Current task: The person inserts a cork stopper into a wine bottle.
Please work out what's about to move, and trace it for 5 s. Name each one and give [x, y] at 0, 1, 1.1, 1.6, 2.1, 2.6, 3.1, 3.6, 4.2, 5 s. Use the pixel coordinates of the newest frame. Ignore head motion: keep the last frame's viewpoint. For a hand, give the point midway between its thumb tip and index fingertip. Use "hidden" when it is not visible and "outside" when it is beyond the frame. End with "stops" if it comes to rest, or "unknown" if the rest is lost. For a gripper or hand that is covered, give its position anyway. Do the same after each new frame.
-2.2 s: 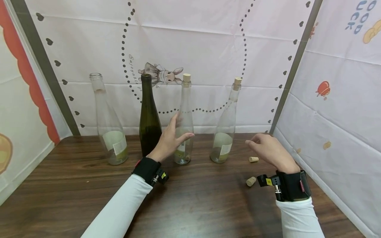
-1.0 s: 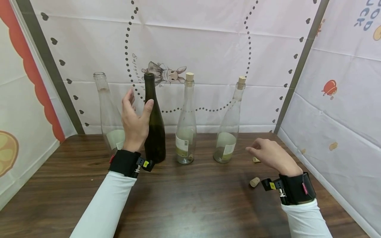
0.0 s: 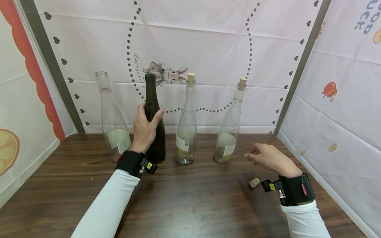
dark green wine bottle: [154, 122] [153, 117] [153, 116] [162, 121] [181, 135] [192, 151] [197, 156] stops
tan cork stopper: [255, 182] [255, 182] [255, 182] [255, 182] [251, 184] [250, 183] [249, 182] [243, 170] [234, 154] [222, 127]
left hand: [149, 106] [148, 101] [150, 101] [160, 107] [180, 121] [192, 135] [197, 141] stops
right hand: [239, 156] [243, 173] [243, 175] [242, 179] [243, 181] [243, 180] [242, 179] [242, 179] [226, 154] [213, 122]

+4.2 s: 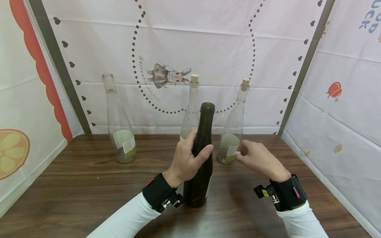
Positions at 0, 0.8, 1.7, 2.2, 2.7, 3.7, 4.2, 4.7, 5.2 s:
tan cork stopper: [237, 154] [225, 126] [220, 93] [212, 97] [210, 100] stops
right hand: [230, 154] [216, 122] [213, 91] [204, 96] [201, 99] [197, 102] stops

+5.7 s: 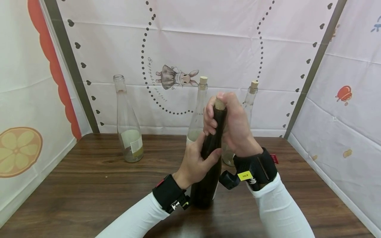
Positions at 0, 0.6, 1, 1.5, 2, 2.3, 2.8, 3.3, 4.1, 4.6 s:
dark green wine bottle: [210, 159] [209, 159] [210, 159] [210, 159] [210, 159] [209, 159] [209, 158] [201, 152] [168, 128] [165, 128]
tan cork stopper: [220, 104] [221, 102] [221, 102] [221, 102] [221, 102] [221, 102] [220, 102] [210, 96] [160, 72] [161, 76]
left hand: [210, 141] [209, 137] [211, 141] [211, 144] [210, 145] [211, 145] [210, 144] [201, 137] [164, 111] [161, 111]
right hand: [208, 107] [208, 109] [207, 117] [217, 126] [221, 161] [222, 174] [221, 179] stops

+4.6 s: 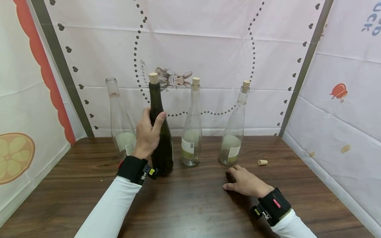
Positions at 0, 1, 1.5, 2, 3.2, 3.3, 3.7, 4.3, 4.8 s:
clear glass wine bottle: [121, 123] [121, 123] [121, 123] [121, 123] [120, 123] [120, 122] [120, 122] [118, 118] [117, 108]
left hand: [155, 112] [153, 110] [125, 98] [106, 97] [118, 110] [118, 110] [117, 109] [115, 102] [116, 95]

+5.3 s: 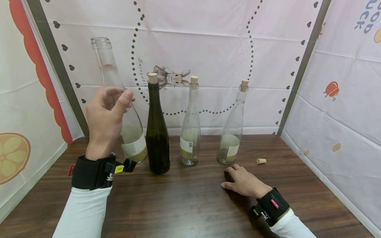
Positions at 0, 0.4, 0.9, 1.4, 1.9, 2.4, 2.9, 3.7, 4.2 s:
clear glass wine bottle: [121, 106] [138, 111] [168, 125] [188, 137] [199, 153] [206, 162] stops
left hand: [123, 93] [141, 100] [170, 115] [189, 130] [200, 143] [208, 151] [209, 154] stops
right hand: [216, 177] [216, 177] [216, 177] [215, 177] [215, 177] [215, 176] [216, 176] [216, 177] [225, 168]

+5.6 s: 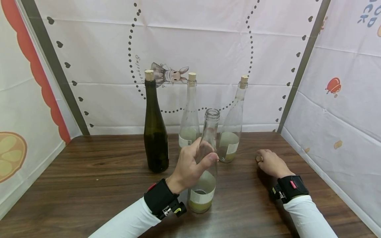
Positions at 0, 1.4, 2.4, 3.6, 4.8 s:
tan cork stopper: [259, 159] [249, 132] [228, 106] [213, 106] [213, 109]
right hand: [250, 157] [239, 131] [221, 101] [208, 102] [201, 106]

